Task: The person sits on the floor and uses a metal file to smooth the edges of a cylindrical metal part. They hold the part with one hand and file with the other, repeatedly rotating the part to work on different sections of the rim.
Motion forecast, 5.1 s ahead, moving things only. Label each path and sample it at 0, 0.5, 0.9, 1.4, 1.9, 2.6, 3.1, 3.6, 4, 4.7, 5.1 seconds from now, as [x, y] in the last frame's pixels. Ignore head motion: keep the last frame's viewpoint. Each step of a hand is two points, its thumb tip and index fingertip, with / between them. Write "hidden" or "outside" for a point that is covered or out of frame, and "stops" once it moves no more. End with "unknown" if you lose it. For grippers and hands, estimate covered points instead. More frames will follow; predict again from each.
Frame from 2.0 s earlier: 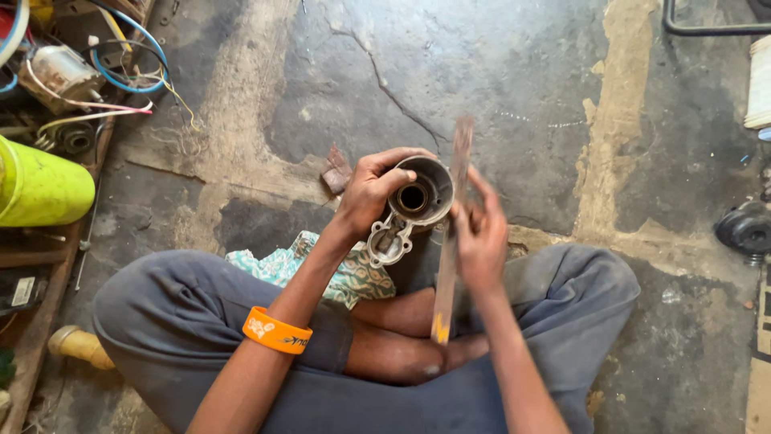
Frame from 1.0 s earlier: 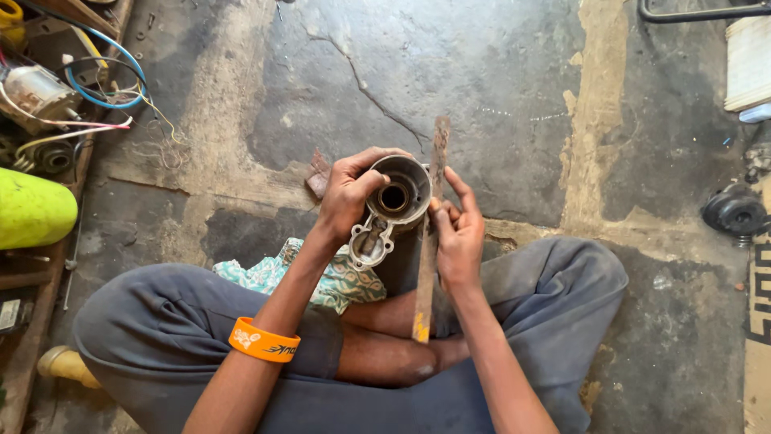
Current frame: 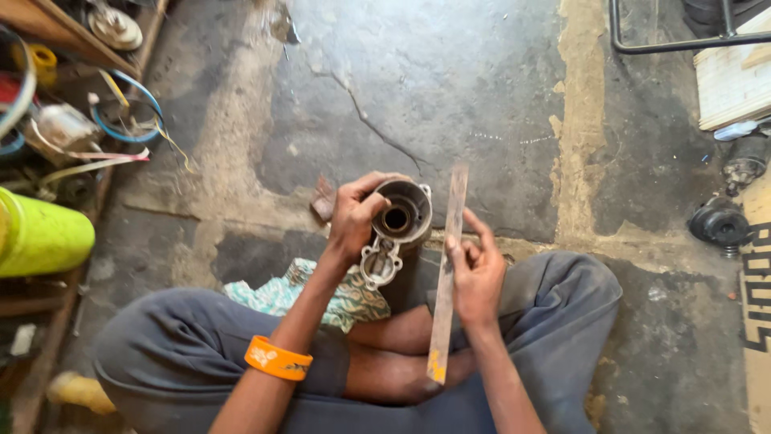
flat metal file blade with yellow tip: [448, 275] [437, 264] [434, 249] [440, 260] [440, 252] [434, 265] [482, 330] [491, 344] [489, 339] [495, 337] [481, 332]
right hand: [444, 242]/[459, 211] [433, 238]/[445, 203] [431, 234]/[443, 200] [438, 236]/[451, 201] [438, 235]/[446, 198] [431, 240]/[443, 205] [461, 292]/[459, 254] [463, 304]/[457, 266] [462, 301]/[454, 264] [464, 295]/[454, 259] [454, 293]/[448, 256]

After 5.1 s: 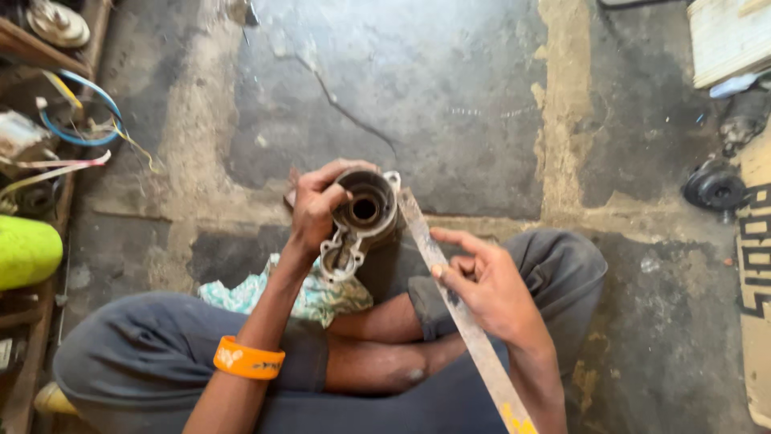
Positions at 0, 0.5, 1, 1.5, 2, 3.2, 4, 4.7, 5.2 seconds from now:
cylindrical metal housing: [360, 217] [365, 215] [372, 208] [374, 209] stops
flat metal file blade with yellow tip: [464, 316] [417, 316] [395, 300] [404, 259] [423, 265] [428, 279] [408, 269] [398, 281] [410, 262]
left hand: [344, 194]/[370, 173] [349, 194]/[373, 171] [350, 189]/[369, 163] [353, 192]/[373, 165] [358, 188]/[382, 163] stops
right hand: [434, 278]/[428, 239] [407, 279]/[418, 241] [397, 260]/[412, 224] [405, 237]/[420, 200] [418, 235]/[427, 199] [424, 239]/[443, 208] [412, 238]/[429, 208] [404, 245]/[424, 215] [413, 232]/[430, 205]

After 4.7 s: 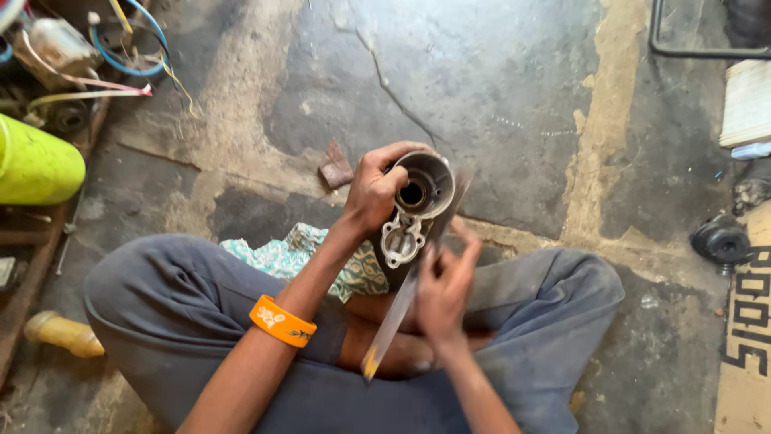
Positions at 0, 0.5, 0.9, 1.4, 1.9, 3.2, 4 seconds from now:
flat metal file blade with yellow tip: [417, 274] [431, 257] [433, 266] [431, 280] [440, 294] [411, 288] [576, 263]
right hand: [429, 240]/[455, 215] [440, 230]/[461, 206] [440, 232]/[460, 205] [435, 244]/[450, 216] [438, 259]/[452, 227] [417, 256]/[442, 233] [558, 255]/[554, 219]

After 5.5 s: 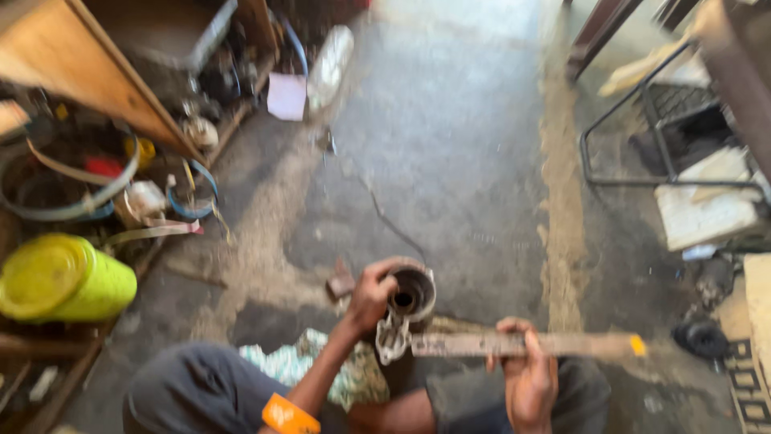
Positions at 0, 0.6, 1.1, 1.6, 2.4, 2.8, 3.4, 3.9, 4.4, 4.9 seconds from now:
flat metal file blade with yellow tip: [528, 345] [550, 357] [562, 333] [568, 306] [563, 294] [559, 282] [563, 280] [573, 289] [565, 282] [562, 290]
right hand: [537, 335]/[508, 329] [477, 335]/[479, 323] [447, 329]/[448, 321] [457, 312]/[454, 311] [456, 316]/[453, 314] [451, 318]/[449, 318] [447, 318]/[449, 315] [450, 318]/[456, 321] [447, 322]/[446, 318] [447, 317]/[449, 314]

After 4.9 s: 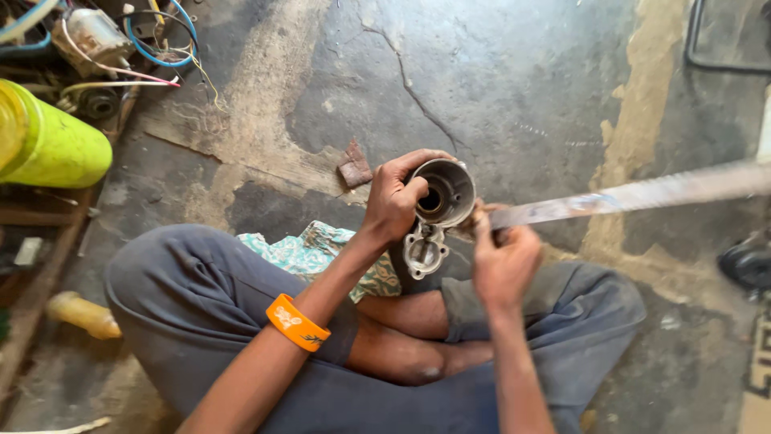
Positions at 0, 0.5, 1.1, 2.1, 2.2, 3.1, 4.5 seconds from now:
flat metal file blade with yellow tip: [631, 198] [616, 210] [643, 234] [550, 328] [539, 341] [542, 332] [547, 337]
right hand: [476, 213]/[478, 210] [459, 227]/[470, 242] [519, 218]/[517, 209] [480, 229]/[480, 217] stops

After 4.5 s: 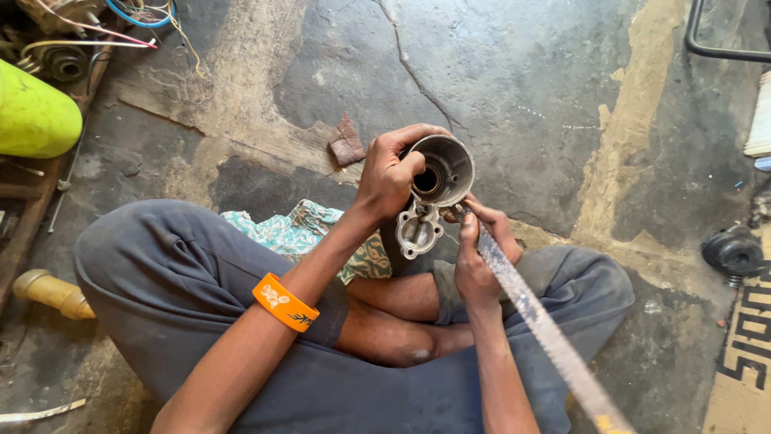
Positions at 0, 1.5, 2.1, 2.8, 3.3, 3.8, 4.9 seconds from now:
cylindrical metal housing: [431, 189] [429, 191] [427, 193] [418, 192] [412, 192] [415, 190] [422, 193]
flat metal file blade with yellow tip: [537, 319] [499, 338] [503, 331] [487, 333] [484, 340] [617, 287] [602, 252]
left hand: [417, 160]/[444, 145] [415, 162]/[442, 146] [412, 162]/[441, 144] [404, 164]/[437, 145] [398, 164]/[433, 144] [405, 163]/[441, 146] [412, 162]/[447, 151]
right hand: [473, 212]/[471, 200] [454, 226]/[456, 213] [455, 227]/[455, 218] [441, 233]/[438, 222] [437, 235]/[441, 216] [510, 279]/[493, 263] [483, 194]/[487, 186]

